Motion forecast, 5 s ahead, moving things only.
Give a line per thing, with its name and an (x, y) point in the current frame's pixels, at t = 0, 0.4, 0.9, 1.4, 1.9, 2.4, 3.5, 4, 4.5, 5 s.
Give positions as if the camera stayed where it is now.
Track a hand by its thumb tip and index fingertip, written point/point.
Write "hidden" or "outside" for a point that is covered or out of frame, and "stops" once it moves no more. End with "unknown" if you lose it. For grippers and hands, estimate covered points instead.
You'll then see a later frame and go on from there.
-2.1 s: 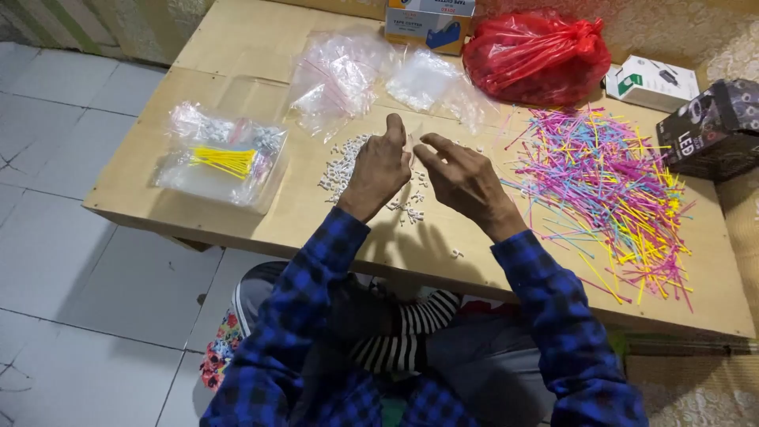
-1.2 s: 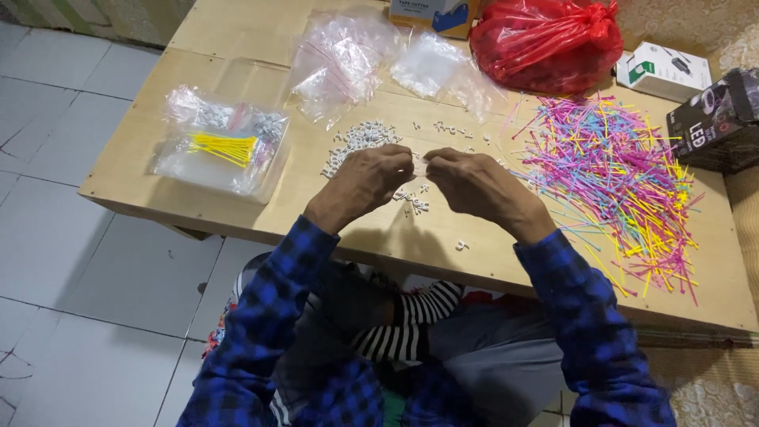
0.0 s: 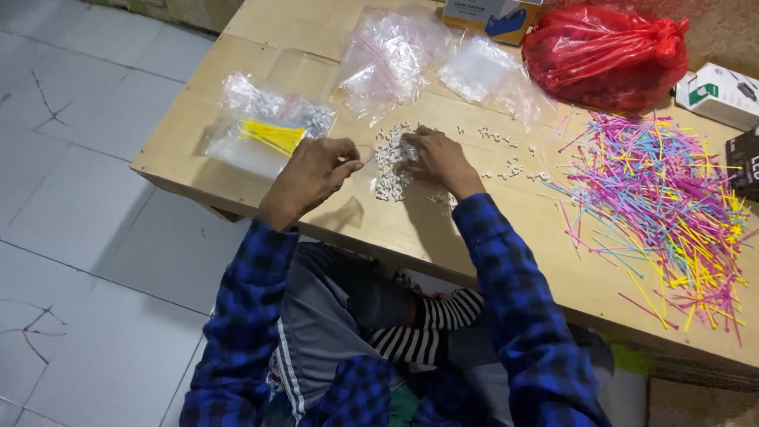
small clear zip bag: (363, 159) (412, 164) (431, 163) (438, 158) (440, 158) (430, 162) (438, 167) (440, 166) (422, 160) (438, 163)
bunch of small white plastic hooks: (408, 152) (444, 164) (467, 157) (450, 143) (445, 147) (430, 168) hidden hidden hidden hidden
bunch of small white plastic hooks: hidden hidden hidden hidden hidden (465, 175) (445, 150) (444, 156) hidden hidden
bunch of small white plastic hooks: hidden hidden hidden hidden hidden hidden hidden hidden (459, 182) (446, 149)
left hand: (360, 165)/(357, 165) (411, 161)/(411, 158) (428, 168)/(426, 161) (439, 168)/(430, 150) (438, 168)/(433, 152) (429, 155)/(427, 149) (439, 166)/(432, 157) (442, 169)/(433, 159) (428, 160)/(418, 151) (442, 168)/(428, 156)
right hand: (398, 167)/(402, 141) (449, 168)/(440, 158) (471, 166)/(462, 151) (450, 145)/(452, 130) (450, 155)/(439, 136) (469, 174)/(463, 164) (450, 154)/(445, 142) (453, 147)/(444, 146) (465, 187)/(459, 181) (449, 153)/(446, 140)

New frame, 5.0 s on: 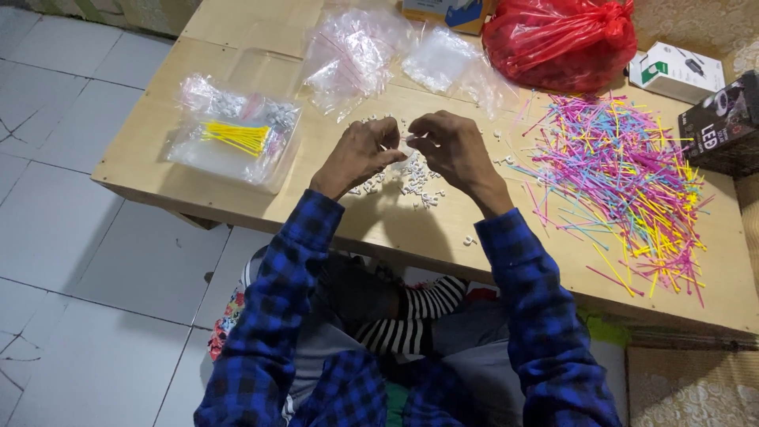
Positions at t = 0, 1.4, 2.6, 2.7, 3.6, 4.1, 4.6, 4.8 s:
small clear zip bag: (404, 154) (416, 133) (419, 134) (420, 133) (409, 137) (318, 98) (238, 103) (229, 105)
left hand: (409, 159)/(395, 148) (415, 151)/(406, 130) (419, 146)/(411, 129) (417, 143)/(409, 131) (403, 134)/(397, 129) (300, 104)/(297, 101) (219, 114)/(220, 113) (212, 118)/(219, 116)
right hand: (413, 143)/(410, 131) (420, 151)/(423, 130) (416, 150)/(416, 138) (417, 146)/(417, 141) (417, 152)/(418, 135) (323, 91)/(329, 77) (253, 94)/(252, 79) (252, 107)/(249, 83)

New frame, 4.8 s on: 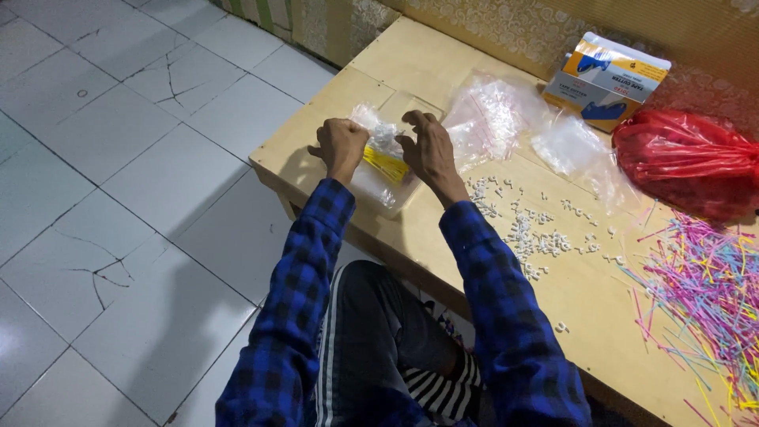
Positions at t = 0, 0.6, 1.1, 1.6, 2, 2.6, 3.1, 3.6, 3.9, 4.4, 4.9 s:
long clear plastic bag: hidden hidden hidden hidden hidden hidden hidden hidden (578, 162) (586, 203) (584, 207)
left hand: (362, 137)/(368, 137) (363, 131)/(361, 131) (360, 129)/(358, 130) (364, 127)/(357, 127) (438, 148)/(434, 140) (529, 210)/(537, 196) (522, 199)/(536, 179) (518, 197)/(525, 187) (533, 193)/(544, 178) (584, 198)/(569, 187) (585, 196)/(580, 181)
right hand: (399, 138)/(404, 118) (396, 150)/(388, 134) (390, 148)/(387, 134) (399, 149)/(398, 135) (439, 149)/(442, 137) (555, 187)/(557, 182) (547, 176)/(565, 152) (549, 180)/(559, 165) (583, 165)/(583, 164) (601, 210)/(615, 198) (601, 209)/(599, 204)

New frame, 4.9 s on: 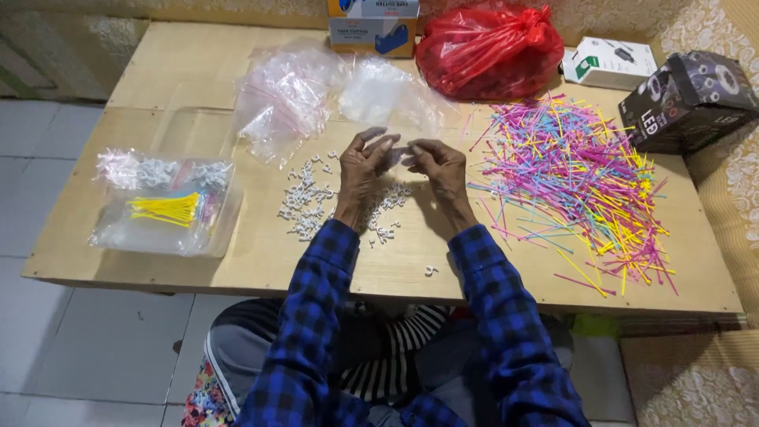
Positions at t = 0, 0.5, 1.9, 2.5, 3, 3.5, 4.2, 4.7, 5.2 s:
long clear plastic bag: (398, 152) (407, 152) (396, 141) (395, 146) (400, 138) (402, 147) (427, 166) (434, 177) (456, 174)
left hand: (390, 143)/(382, 129) (419, 159)/(393, 136) (397, 152)/(392, 151) (389, 152)/(386, 160) (394, 166)/(400, 155) (391, 178)/(391, 169) (415, 184)/(411, 183) (417, 186)/(415, 186) (436, 188)/(435, 190)
right hand: (414, 147)/(412, 141) (418, 142)/(433, 141) (409, 151)/(446, 115) (405, 169)/(401, 163) (400, 163)/(405, 166) (406, 175)/(401, 176) (429, 193)/(427, 190) (514, 171)/(510, 163) (547, 175)/(539, 171)

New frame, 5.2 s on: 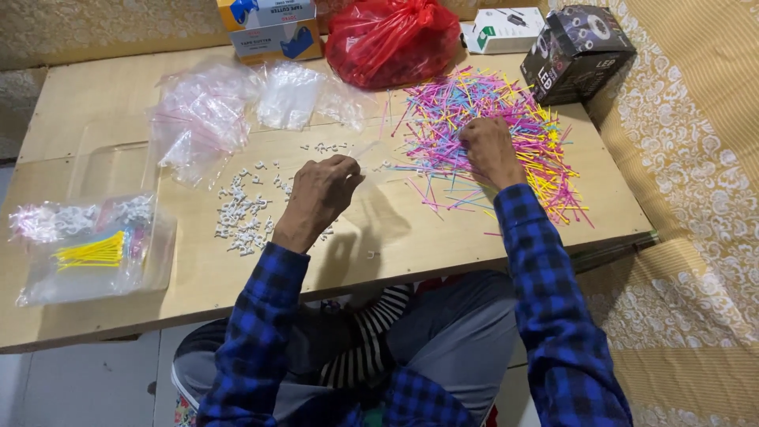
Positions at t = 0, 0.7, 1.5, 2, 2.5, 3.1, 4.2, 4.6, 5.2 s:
pink plastic sticks: hidden hidden hidden (465, 120) (388, 155) (366, 179) (379, 182) (372, 183) (372, 181)
right hand: (469, 144)/(461, 142) (470, 156)/(463, 153) (466, 172)/(466, 167) (467, 136)/(463, 128) (414, 146)/(411, 145) (437, 143)/(428, 139) (441, 152)/(433, 145) (462, 148)/(452, 140) (498, 138)/(485, 136)

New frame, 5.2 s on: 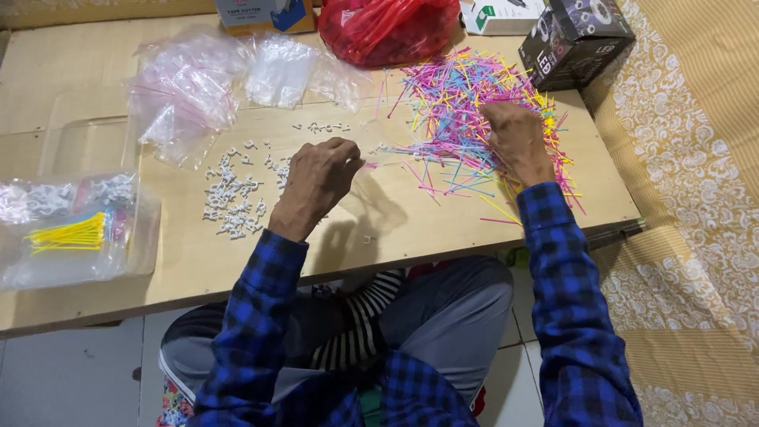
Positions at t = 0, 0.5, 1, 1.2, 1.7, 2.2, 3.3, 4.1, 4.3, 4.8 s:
pink plastic sticks: hidden (479, 110) (396, 139) (375, 164) (369, 165) (372, 166) (381, 168) stops
right hand: (496, 123)/(482, 120) (478, 109)/(471, 103) (419, 134)/(406, 131) (392, 128)/(380, 120) (443, 134)/(436, 131) (434, 133)/(426, 135) (475, 127)/(467, 121) (477, 131)/(476, 127) (476, 124)/(471, 123) (489, 135)/(484, 130)

